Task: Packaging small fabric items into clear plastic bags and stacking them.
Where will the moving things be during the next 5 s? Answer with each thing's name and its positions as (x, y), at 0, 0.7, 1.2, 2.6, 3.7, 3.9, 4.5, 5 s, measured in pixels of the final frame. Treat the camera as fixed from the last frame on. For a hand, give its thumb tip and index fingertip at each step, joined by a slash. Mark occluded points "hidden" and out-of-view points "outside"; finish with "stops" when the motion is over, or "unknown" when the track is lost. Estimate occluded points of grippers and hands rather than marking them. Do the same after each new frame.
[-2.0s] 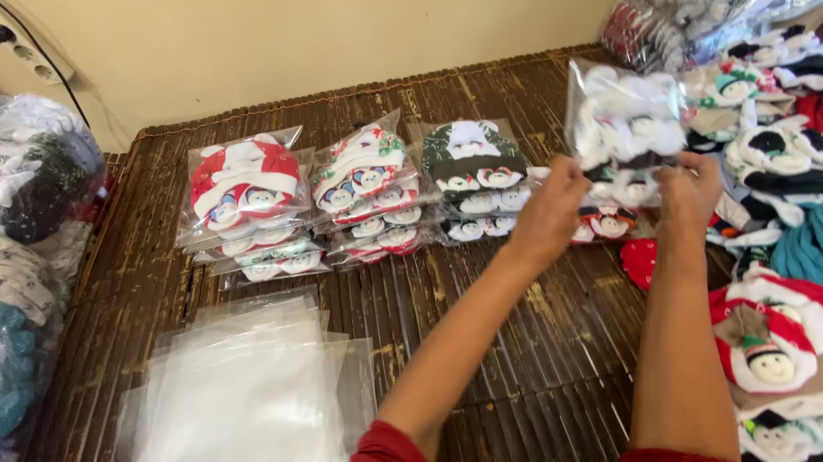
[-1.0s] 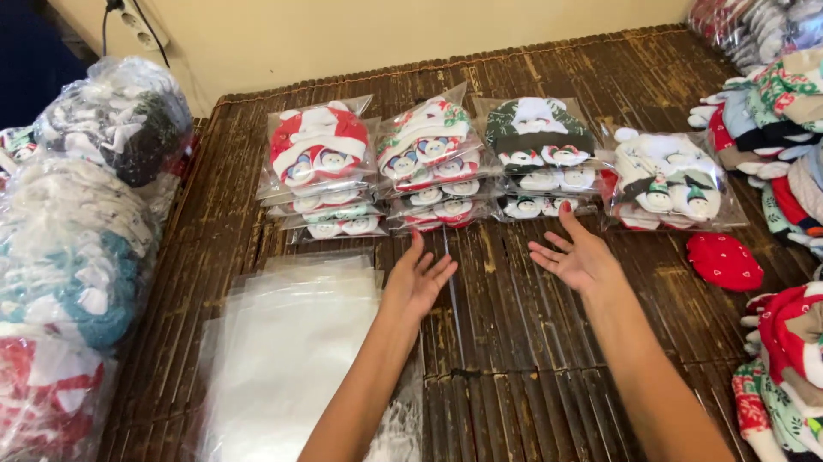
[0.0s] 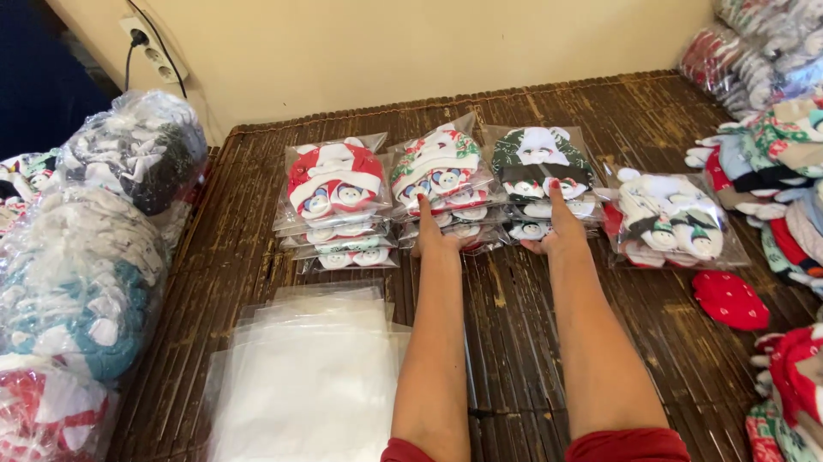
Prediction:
stack of bagged sets with holly-print hat on top: (444, 184) (441, 170) (439, 149) stops
stack of bagged sets with dark green hat on top: (543, 180) (532, 164) (533, 141) stops
red and white baby hat with ears: (799, 372) hidden hidden outside (522, 361) (513, 358) (506, 353) (506, 353)
red snowman baby bootie: hidden hidden hidden hidden (491, 381) (490, 381) (493, 379) (512, 352)
red snowman baby bootie: (730, 300) (730, 300) (730, 300) (730, 300) (741, 295) (632, 323) (595, 354) (595, 354)
left hand: (421, 194)/(422, 241) (421, 183)/(428, 207) (424, 190)/(412, 216) (485, 419)/(503, 408) (481, 389)/(462, 331) (472, 371)/(451, 325) (466, 369)/(450, 329) (484, 400)/(482, 392)
right hand: (555, 178)/(549, 208) (534, 169)/(542, 205) (535, 156)/(551, 193) outside (696, 307)/(711, 301) (665, 333)/(670, 314) (537, 412)/(520, 393) (538, 357)/(523, 355)

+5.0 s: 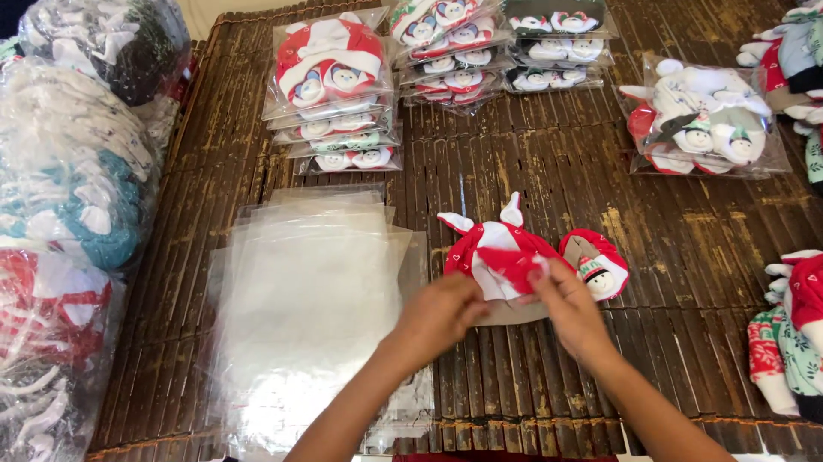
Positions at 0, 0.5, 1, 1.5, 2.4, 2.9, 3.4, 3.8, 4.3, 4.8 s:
red snowman baby bootie: (511, 271) (565, 248) (495, 299) (494, 318) (487, 319) (485, 318) (486, 316) (491, 320) (489, 323) (486, 326)
red snowman baby bootie: (594, 264) (594, 264) (594, 264) (594, 264) (594, 264) (594, 264) (594, 264) (589, 267) (606, 259) (540, 314)
left hand: (478, 310)/(478, 302) (478, 311)/(484, 302) (471, 282)/(473, 284) (489, 311)/(480, 289) (469, 321)/(483, 301) (466, 323)/(475, 308) (466, 322)/(469, 320) (473, 331)/(473, 322) (511, 301)/(520, 291) (519, 284)/(521, 284)
right hand: (536, 273)/(520, 271) (592, 250)/(586, 241) (512, 318)/(515, 301) (527, 352)/(506, 328) (500, 333)/(503, 313) (500, 334)/(496, 317) (503, 312)/(500, 301) (606, 314)/(586, 264) (634, 270)/(625, 254) (541, 351)/(530, 326)

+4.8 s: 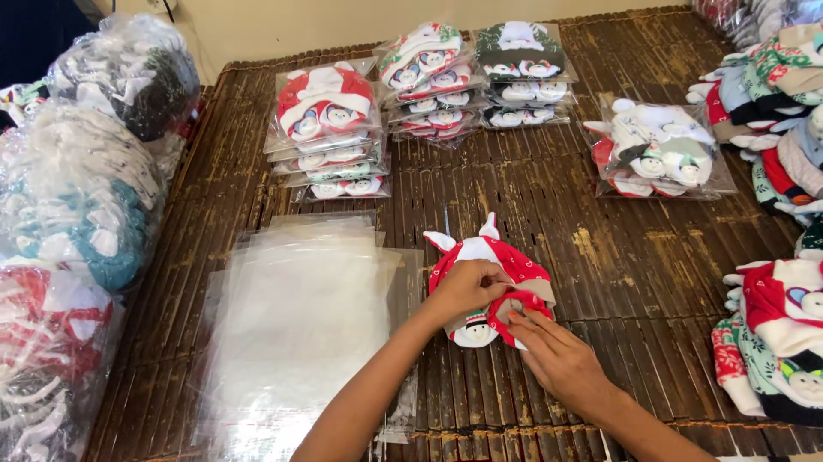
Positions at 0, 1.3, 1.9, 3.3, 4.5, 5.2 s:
left hand: (502, 289)/(504, 290) (505, 312)/(513, 284) (501, 309)/(506, 309) (456, 320)/(469, 305) (465, 309)/(460, 308) (353, 353)/(352, 324)
right hand: (524, 352)/(512, 327) (532, 320)/(531, 304) (540, 298)/(534, 285) (486, 305)/(477, 306) (524, 298)/(520, 284) (477, 337)/(457, 312)

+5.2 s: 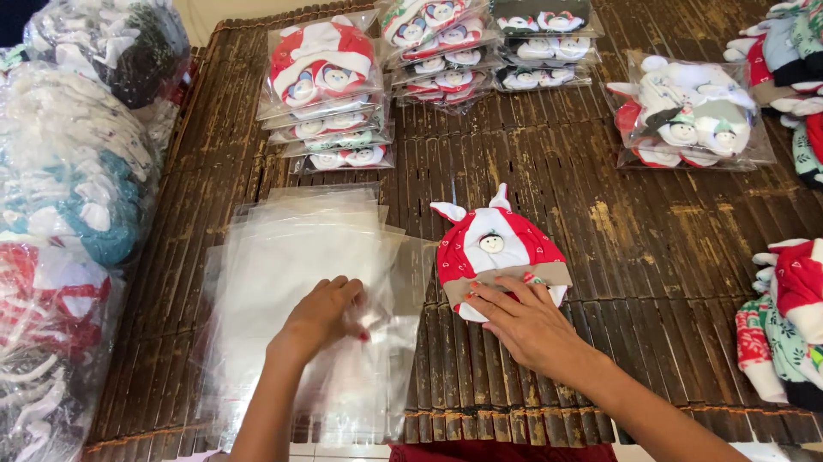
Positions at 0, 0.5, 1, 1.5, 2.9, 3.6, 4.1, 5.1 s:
red and white baby hat with ears: (498, 252) (498, 252) (498, 252) (498, 252) (536, 276) (551, 285) (559, 279) (541, 275)
red snowman baby bootie: (475, 308) (475, 308) (475, 308) (475, 308) (539, 343) (530, 338) (524, 334) (522, 334)
red snowman baby bootie: (550, 291) (550, 291) (550, 291) (550, 291) (597, 323) (613, 315) hidden hidden
clear plastic bag: (366, 331) (434, 260) (473, 211) (477, 219) (505, 204) (492, 199) (491, 206) (495, 208)
left hand: (359, 337)/(357, 307) (415, 266)/(403, 261) (495, 293)/(490, 277) (459, 231)/(456, 232) (510, 233)/(514, 229) (520, 228)/(532, 220) (536, 243)/(540, 245) (549, 257)/(564, 233)
right hand: (486, 323)/(467, 297) (487, 337)/(478, 267) (526, 247)/(521, 255) (569, 223)/(558, 238) (583, 282)/(597, 273) (518, 293)/(507, 259) (505, 298)/(502, 272) (524, 298)/(519, 275)

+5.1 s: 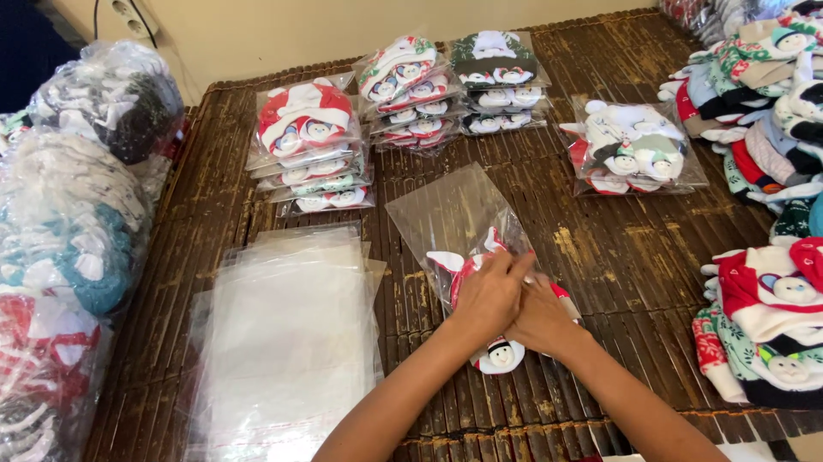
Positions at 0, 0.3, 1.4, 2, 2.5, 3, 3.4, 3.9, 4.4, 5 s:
red and white baby hat with ears: (509, 296) (508, 298) (511, 283) (504, 275) (493, 257) (498, 278) (498, 278) (498, 278) (492, 270) (496, 269)
red snowman baby bootie: (498, 354) (502, 359) (508, 340) (496, 328) (474, 298) (485, 326) (485, 326) (485, 326) (480, 313) hidden
red snowman baby bootie: hidden (546, 350) (549, 318) (543, 315) (523, 297) (531, 323) (531, 323) (531, 323) (523, 310) (524, 315)
clear plastic bag: (465, 237) (468, 246) (483, 246) (483, 248) (484, 242) (482, 258) (485, 263) (481, 263) (481, 258) (490, 264)
left hand: (518, 279)/(530, 257) (520, 283)/(527, 258) (509, 306)/(524, 275) (489, 348)/(481, 289) (473, 313)/(466, 278) (465, 333)/(467, 318) (484, 338)/(476, 312) (478, 342)/(467, 319) (476, 332)/(500, 303) (498, 321)/(512, 296)
right hand: (500, 321)/(494, 299) (498, 313)/(497, 295) (555, 290)/(569, 284) (578, 321)/(550, 260) (537, 321)/(529, 254) (560, 323)/(550, 303) (568, 327)/(565, 316) (546, 342)/(542, 303) (536, 323)/(524, 295) (562, 315)/(558, 298)

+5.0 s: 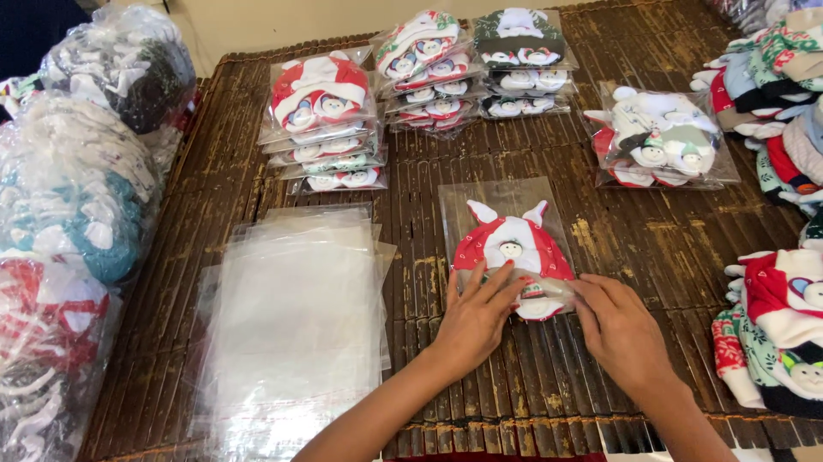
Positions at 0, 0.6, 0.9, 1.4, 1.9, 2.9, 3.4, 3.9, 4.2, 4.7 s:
red and white baby hat with ears: (512, 254) (502, 241) (492, 225) (489, 219) (491, 224) (496, 213) (491, 228) (497, 228) (501, 227) (492, 184)
red snowman baby bootie: hidden hidden hidden (469, 257) (471, 263) (475, 233) (473, 264) (474, 265) (477, 262) (468, 224)
red snowman baby bootie: (538, 302) hidden hidden hidden (518, 257) (525, 228) (520, 259) (521, 264) (524, 264) (510, 228)
clear plastic bag: (504, 249) (495, 228) (491, 226) (492, 236) (495, 253) (499, 222) (493, 236) (498, 238) (501, 236) (491, 193)
left hand: (511, 307)/(525, 282) (513, 297)/(537, 272) (512, 289)/(535, 269) (512, 289)/(530, 269) (438, 270)/(439, 278) (438, 255)/(440, 256) (436, 281)/(443, 281) (457, 283)/(439, 268) (458, 248)/(442, 242) (451, 218)/(441, 196)
right hand: (576, 303)/(573, 286) (510, 320)/(514, 312) (496, 288)/(496, 272) (493, 303)/(488, 249) (600, 277)/(587, 274) (579, 237)/(572, 235) (560, 260)/(557, 261) (561, 250)/(568, 243) (548, 251)/(559, 233) (531, 219)/(540, 189)

